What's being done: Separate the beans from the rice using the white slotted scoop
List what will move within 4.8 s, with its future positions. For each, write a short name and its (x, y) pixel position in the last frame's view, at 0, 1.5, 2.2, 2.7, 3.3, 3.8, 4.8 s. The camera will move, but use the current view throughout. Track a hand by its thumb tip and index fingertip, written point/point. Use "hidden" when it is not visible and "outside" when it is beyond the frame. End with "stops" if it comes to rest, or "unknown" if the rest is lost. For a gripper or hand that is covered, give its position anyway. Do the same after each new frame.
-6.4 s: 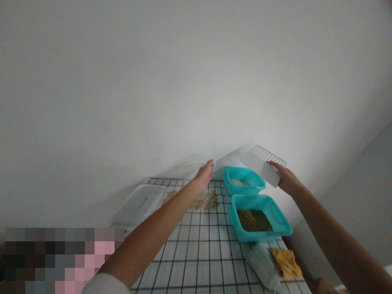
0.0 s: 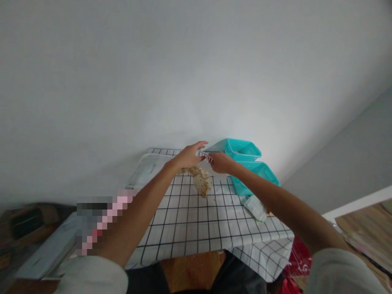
white slotted scoop: (206, 159) (198, 174) (207, 168) (207, 177) (203, 173) (203, 186) (192, 175)
portion of mixed beans and rice: (202, 182) (201, 186) (203, 190) (205, 190) (202, 191) stops
left hand: (205, 157)/(208, 145) (195, 175)/(197, 176) (200, 170)/(204, 168) unknown
right hand: (212, 164)/(209, 161) (210, 175)/(208, 176) (220, 165)/(215, 166) (224, 176)/(213, 174) (217, 174)/(211, 173) (220, 188)/(212, 185) (208, 173)/(202, 173)

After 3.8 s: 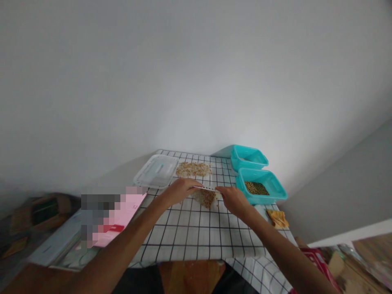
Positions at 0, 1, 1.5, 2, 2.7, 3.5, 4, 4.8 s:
white slotted scoop: (206, 190) (197, 178) (209, 185) (205, 193) (201, 200) (194, 194) (193, 180) (204, 200)
portion of mixed beans and rice: (206, 198) (206, 195) (209, 197) (207, 202) (203, 207) (202, 206) (202, 206) (207, 209)
left hand: (200, 188)/(205, 187) (189, 182)/(192, 179) (202, 185)/(207, 184) (197, 191)/(202, 191) (192, 199)/(198, 197) (183, 200)/(190, 194) (187, 184)/(191, 180) (195, 204)/(201, 199)
right hand: (224, 194)/(216, 190) (213, 177)/(207, 177) (228, 189)/(219, 184) (226, 202)/(217, 196) (224, 209)/(213, 202) (211, 191)/(201, 188) (211, 180)/(203, 176) (222, 197)/(213, 194)

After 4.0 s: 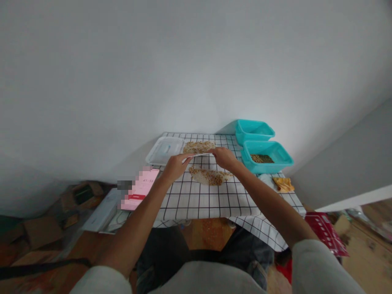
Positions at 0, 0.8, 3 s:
white slotted scoop: (198, 155) (210, 171) (275, 150)
left hand: (192, 158)/(196, 156) (201, 175)/(207, 170) (254, 148)/(250, 148)
right hand: (215, 154)/(207, 151) (227, 168)/(218, 166) (287, 146)/(283, 146)

